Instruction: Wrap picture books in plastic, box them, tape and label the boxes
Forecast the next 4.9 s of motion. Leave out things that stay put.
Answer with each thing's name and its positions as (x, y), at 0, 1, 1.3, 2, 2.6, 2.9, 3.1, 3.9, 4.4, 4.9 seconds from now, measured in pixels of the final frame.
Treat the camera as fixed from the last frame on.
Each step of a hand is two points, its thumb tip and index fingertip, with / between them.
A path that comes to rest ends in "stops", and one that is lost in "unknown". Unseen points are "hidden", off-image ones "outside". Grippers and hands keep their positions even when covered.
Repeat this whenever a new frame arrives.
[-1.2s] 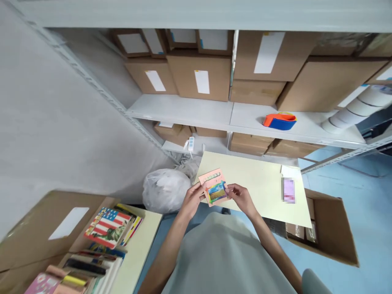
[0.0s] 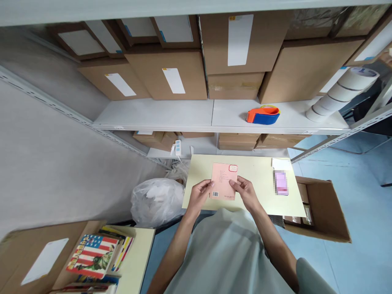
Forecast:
small pink picture book with landscape cover: (224, 181) (223, 179) (218, 184) (217, 188) (218, 184) (217, 186) (215, 188) (228, 181) (214, 178) (197, 181)
left hand: (215, 182)/(216, 182) (228, 195)/(225, 185) (209, 189)/(206, 182) (204, 191)/(204, 193) (206, 191)/(207, 187) (207, 190)/(206, 192) (207, 188)/(205, 194) (231, 200)/(237, 197) (207, 179)/(206, 175) unknown
right hand: (231, 180)/(225, 180) (225, 184)/(225, 191) (226, 186)/(222, 189) (225, 185)/(225, 188) (230, 181)/(226, 181) (225, 186)/(227, 188) (223, 187)/(227, 192) (222, 187)/(220, 185) (224, 180)/(224, 179) (200, 195)/(195, 196)

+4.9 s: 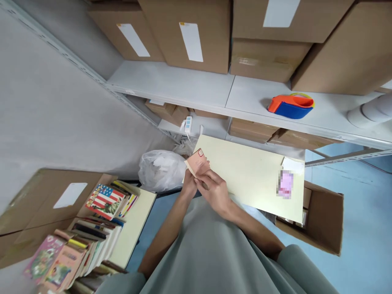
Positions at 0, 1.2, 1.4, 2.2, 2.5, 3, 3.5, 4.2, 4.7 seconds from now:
small pink picture book with landscape cover: (198, 163) (204, 154) stops
translucent white plastic wrapping sheet: hidden hidden hidden hidden (160, 175) (138, 180) (132, 172) (151, 157) (179, 162)
right hand: (196, 180)/(191, 179) (200, 162)/(207, 162) (191, 171)/(199, 171) (186, 184)/(196, 187) (183, 180)/(191, 182) (156, 175)/(157, 170) (134, 166)/(137, 166) (151, 150)/(165, 154) (195, 158)/(205, 163)

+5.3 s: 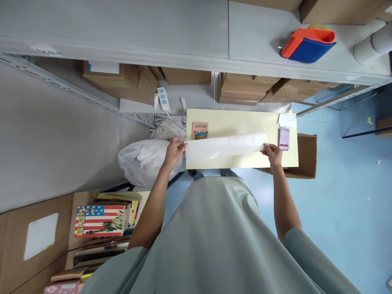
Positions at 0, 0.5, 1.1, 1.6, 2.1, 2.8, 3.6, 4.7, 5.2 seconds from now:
translucent white plastic wrapping sheet: (225, 146) (248, 145) (245, 145) (243, 144) (241, 144) (231, 119) (249, 141) (235, 137) (237, 135)
left hand: (187, 145)/(185, 141) (220, 132)/(217, 141) (218, 137)/(216, 144) (212, 132)/(211, 140) (216, 147)/(211, 146) (214, 123)/(215, 126) (218, 139)/(217, 125) (208, 139)/(206, 129) (199, 139)/(190, 136)
right hand: (263, 142)/(264, 146) (278, 144)/(279, 147) (241, 147)/(238, 148) (220, 152)/(217, 144) (220, 140)/(218, 142) (229, 107)/(227, 110) (228, 145)/(225, 139) (246, 143)/(248, 133) (233, 145)/(236, 132)

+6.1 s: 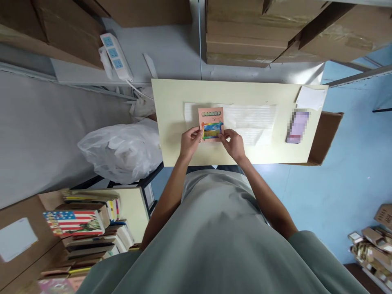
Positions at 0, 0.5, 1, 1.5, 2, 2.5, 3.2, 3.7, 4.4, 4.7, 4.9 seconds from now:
small pink picture book with landscape cover: (211, 124) (216, 127) (215, 126) (216, 125) (220, 122) (236, 123) (236, 124) (230, 124) (243, 124) (241, 124) (229, 121)
translucent white plastic wrapping sheet: (233, 123) (231, 123) (237, 123) (241, 123) (246, 123) (254, 122) (248, 121) (241, 124) (245, 123) (242, 122) (230, 120)
left hand: (204, 129)/(203, 130) (199, 133)/(193, 129) (203, 135)/(198, 132) (214, 133)/(207, 129) (216, 135)/(211, 134) (235, 144)/(238, 136) (227, 134)/(223, 130) (227, 136)/(223, 131) (238, 131)/(234, 124) (229, 134)/(229, 129) (218, 133)/(218, 127)
right hand: (219, 133)/(219, 136) (224, 135)/(225, 137) (223, 135)/(223, 136) (224, 135)/(222, 137) (222, 124)/(221, 120) (240, 117)/(235, 113) (245, 136)/(240, 130) (232, 140)/(228, 132) (256, 135)/(254, 132) (250, 132)/(247, 131) (239, 129)/(236, 129)

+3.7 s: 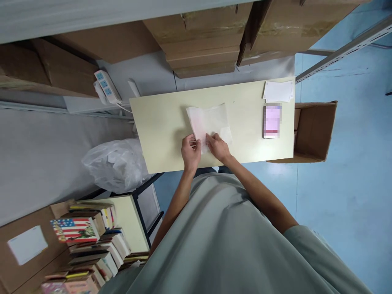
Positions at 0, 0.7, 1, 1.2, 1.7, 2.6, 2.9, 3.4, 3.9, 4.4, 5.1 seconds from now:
small pink picture book with landscape cover: (200, 127) (214, 126) (213, 126) (202, 125) (150, 123) (151, 126) stops
translucent white plastic wrapping sheet: (209, 126) (215, 125) (214, 124) (202, 124) (149, 120) (151, 125) stops
left hand: (198, 140)/(195, 135) (212, 134)/(207, 128) (206, 137)/(205, 133) (195, 138)/(195, 132) (153, 141)/(151, 131) (190, 161)/(193, 158) (192, 170)/(196, 173) (137, 261)/(149, 244) (152, 283)/(133, 289) (146, 290)/(136, 284) outside
right hand: (208, 143)/(205, 136) (230, 135)/(230, 132) (224, 133)/(223, 133) (213, 132)/(212, 132) (166, 128)/(164, 130) (196, 159)/(196, 161) (201, 167)/(202, 168) (169, 228)/(175, 218) outside/(158, 273) outside/(143, 290) outside

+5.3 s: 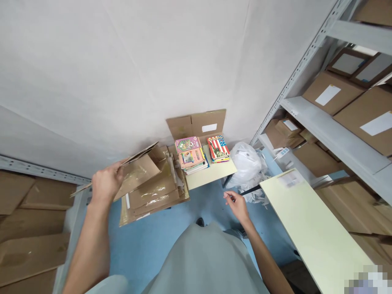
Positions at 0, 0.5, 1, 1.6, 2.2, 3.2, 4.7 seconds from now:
flattened cardboard box with white and yellow labels: (119, 165) (147, 170) (150, 171) (149, 177) (149, 177) hidden hidden
small cardboard box with long white label: (138, 174) (157, 183) (157, 187) (103, 149) (250, 175) (344, 228) (344, 230)
left hand: (123, 165)/(124, 160) (154, 180)/(159, 172) (162, 191)/(170, 182) (80, 159)/(81, 163) (239, 166)/(233, 163) (339, 213)/(327, 205) (329, 218)/(328, 198)
right hand: (225, 192)/(223, 196) (216, 194)/(215, 196) (172, 206)/(166, 197) (163, 204)/(162, 195) (287, 195)/(287, 184) (382, 264)/(370, 256) (376, 256)/(384, 255)

